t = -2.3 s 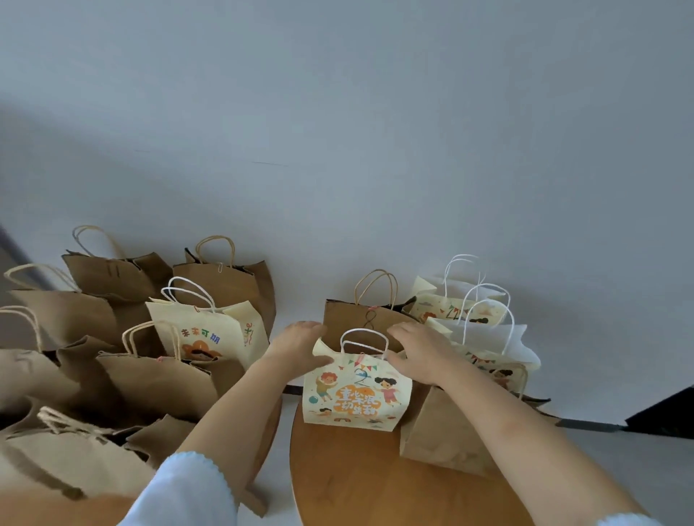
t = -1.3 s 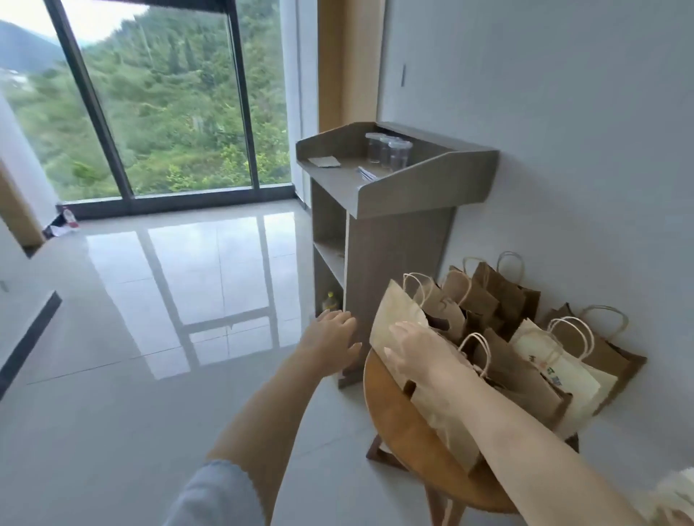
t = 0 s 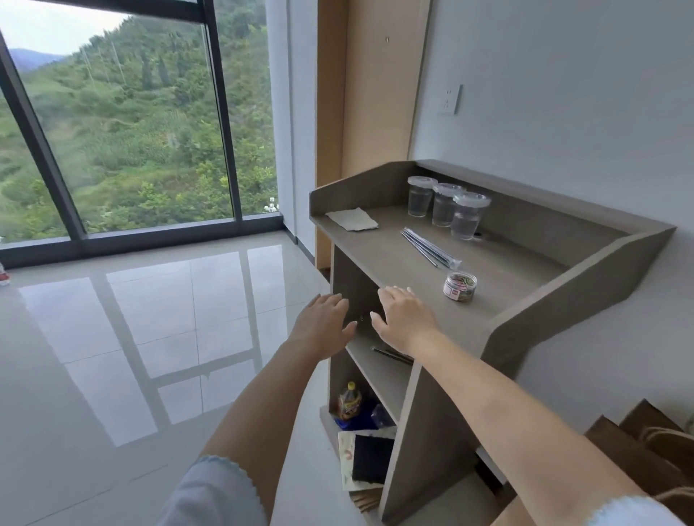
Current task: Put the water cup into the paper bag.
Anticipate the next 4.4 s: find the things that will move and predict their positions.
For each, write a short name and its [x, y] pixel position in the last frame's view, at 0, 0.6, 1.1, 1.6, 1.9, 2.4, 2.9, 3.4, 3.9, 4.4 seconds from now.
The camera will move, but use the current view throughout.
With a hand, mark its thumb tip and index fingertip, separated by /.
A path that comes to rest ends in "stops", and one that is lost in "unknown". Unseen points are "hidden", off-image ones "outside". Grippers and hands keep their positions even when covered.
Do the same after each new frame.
clear lidded water cup: [467, 216] [467, 216] [467, 216] [463, 215] [467, 220] [470, 222] [472, 216] [498, 258] outside hidden
left hand: [357, 318]/[348, 297] [352, 256]/[354, 247] [390, 230]/[392, 224] [410, 215]/[407, 213] [412, 212]/[412, 210] [414, 212]/[413, 210] [420, 215]/[422, 214] [430, 251]/[454, 247] [454, 472]/[509, 487] outside
right hand: [373, 310]/[379, 295] [380, 255]/[392, 247] [425, 222]/[441, 217] [441, 201]/[471, 193] [447, 201]/[476, 194] [455, 204]/[475, 197] [449, 196]/[476, 183] [457, 220]/[503, 205] [509, 520]/outside unknown

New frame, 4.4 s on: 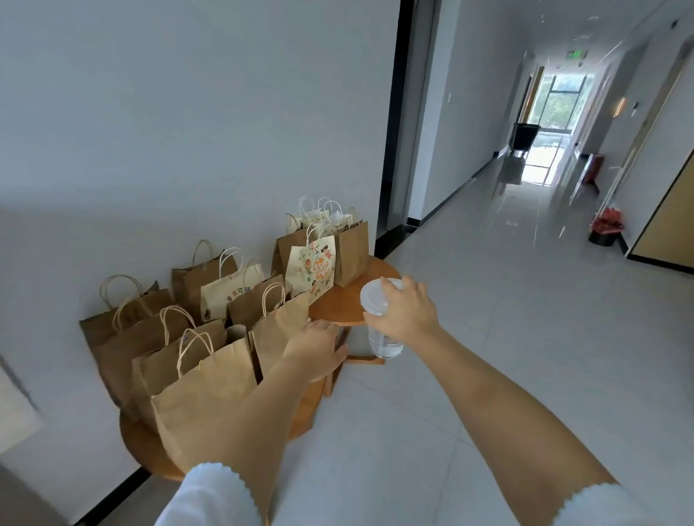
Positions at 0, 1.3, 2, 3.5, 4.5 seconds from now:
clear lidded water cup: [382, 320] [401, 222] [373, 207] [365, 209] [359, 234]
left hand: [346, 341]/[336, 329] [387, 230]/[378, 230] [350, 227]/[348, 225] [366, 235]/[349, 232] [364, 237]/[343, 231]
right hand: [365, 310]/[382, 276] [397, 221]/[395, 207] [372, 208]/[367, 196] [371, 217]/[358, 204] [366, 238]/[346, 232]

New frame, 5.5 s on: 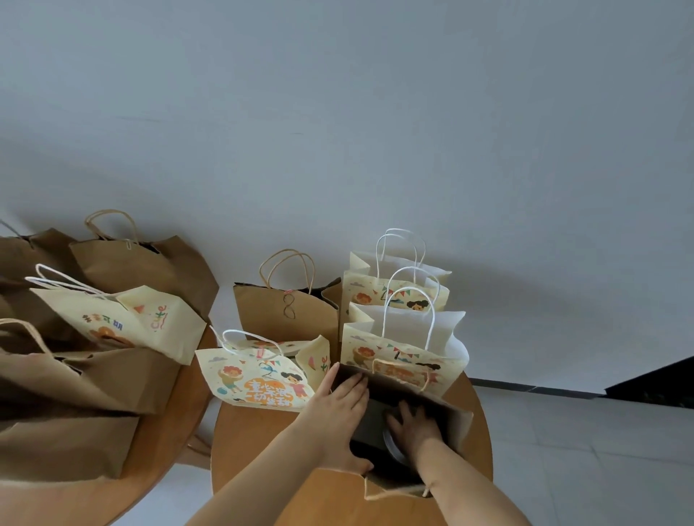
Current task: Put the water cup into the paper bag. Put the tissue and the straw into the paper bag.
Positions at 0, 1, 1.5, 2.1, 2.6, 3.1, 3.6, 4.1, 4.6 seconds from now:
clear lidded water cup: [397, 439] [383, 436] [398, 441] hidden hidden hidden hidden hidden hidden
brown paper bag: [401, 439] [401, 427] [386, 423] stops
left hand: [378, 458]/[377, 379] [380, 438]/[376, 373] [375, 389]/[375, 365] [129, 425]/[135, 405] outside unknown
right hand: [413, 453]/[384, 406] [401, 446]/[378, 397] [396, 415]/[404, 398] [137, 428]/[153, 390] outside unknown

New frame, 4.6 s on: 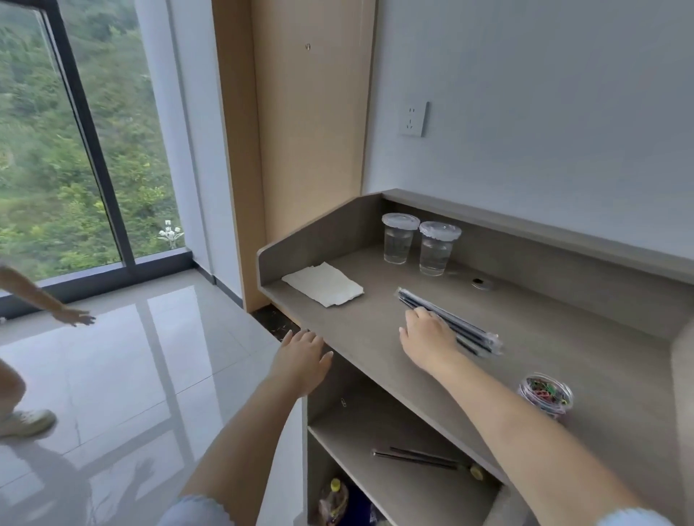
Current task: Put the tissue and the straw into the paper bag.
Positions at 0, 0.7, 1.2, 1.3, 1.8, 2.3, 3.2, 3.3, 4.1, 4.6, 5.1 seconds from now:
white tissue: [323, 284] [323, 284] [322, 278] [322, 279] [348, 270] [377, 291] [502, 290] [588, 290] hidden hidden hidden
wrapped black straw: hidden [453, 316] [454, 316] [454, 317] [411, 260] [395, 282] [528, 282] [629, 288] hidden hidden hidden
left hand: [332, 347]/[324, 334] [344, 298]/[334, 296] [328, 290]/[332, 293] [326, 291]/[331, 297] [343, 264]/[338, 278] [373, 263]/[381, 265] [473, 281]/[480, 292] [530, 294]/[538, 305] unknown
right hand: [403, 324]/[409, 319] [428, 308]/[419, 304] [423, 301]/[421, 295] [422, 301]/[421, 294] [415, 271]/[416, 273] [402, 266]/[405, 263] [538, 276]/[538, 267] [647, 282]/[645, 274] unknown

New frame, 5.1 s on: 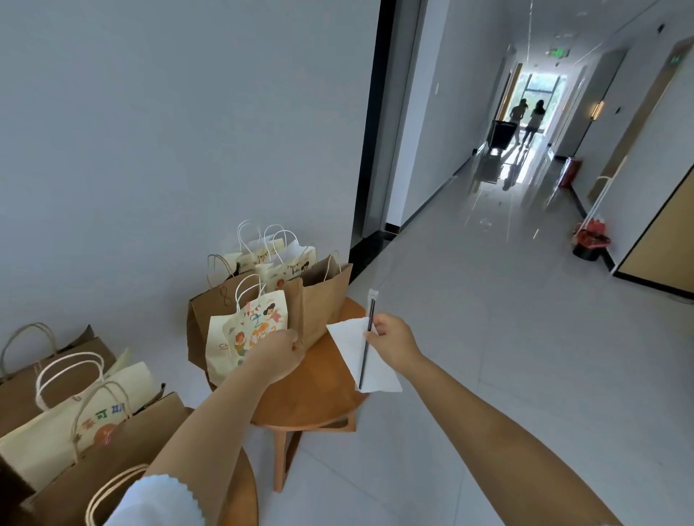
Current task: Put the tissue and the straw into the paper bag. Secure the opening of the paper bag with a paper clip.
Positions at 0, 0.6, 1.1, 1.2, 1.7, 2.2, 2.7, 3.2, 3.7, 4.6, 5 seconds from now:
white tissue: [363, 355] [389, 265] [354, 216] [344, 213] [326, 237] [320, 266] [333, 265] [333, 265] hidden hidden hidden
wrapped black straw: [367, 341] [385, 262] [355, 216] [347, 214] [324, 242] [311, 274] hidden hidden hidden hidden hidden
left hand: [300, 338]/[296, 337] [338, 282]/[333, 280] [313, 267]/[310, 265] [313, 266]/[309, 261] [322, 279]/[304, 272] [322, 285]/[289, 274] [321, 280]/[290, 270] [300, 262]/[290, 264] [236, 278]/[218, 290] unknown
right hand: [368, 330]/[368, 329] [384, 254]/[381, 255] [354, 214]/[358, 215] [346, 212]/[348, 214] [320, 239]/[320, 242] [319, 271]/[308, 271] [324, 267]/[307, 266] [302, 243]/[294, 246] [240, 273]/[215, 273] unknown

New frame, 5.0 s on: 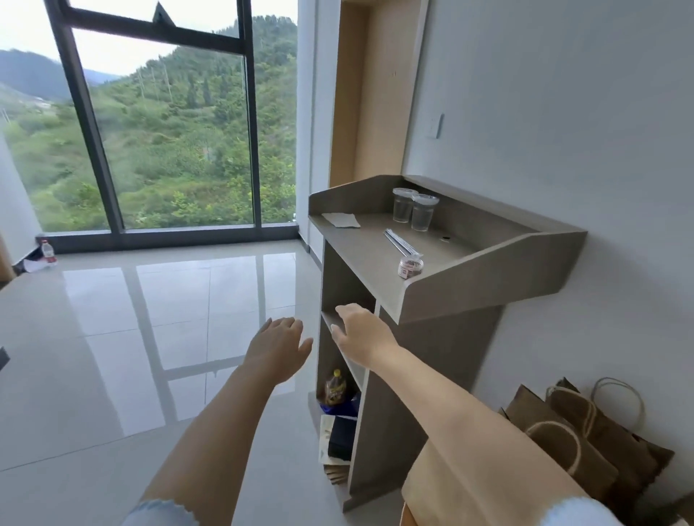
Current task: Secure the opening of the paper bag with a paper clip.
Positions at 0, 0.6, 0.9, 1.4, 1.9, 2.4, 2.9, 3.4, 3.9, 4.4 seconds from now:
small paper clip: hidden hidden hidden hidden hidden [410, 260] [420, 245] [470, 287] outside hidden
left hand: [312, 335]/[300, 325] [314, 267]/[310, 264] [344, 252]/[345, 251] [377, 252]/[377, 252] [378, 252]/[377, 253] [377, 252]/[374, 255] [397, 243]/[400, 243] [460, 282]/[474, 284] outside unknown
right hand: [332, 320]/[336, 304] [346, 258]/[352, 259] [400, 254]/[402, 255] [412, 262]/[411, 262] [412, 265]/[408, 264] [409, 259]/[411, 262] [424, 246]/[420, 244] [475, 283]/[479, 286] outside unknown

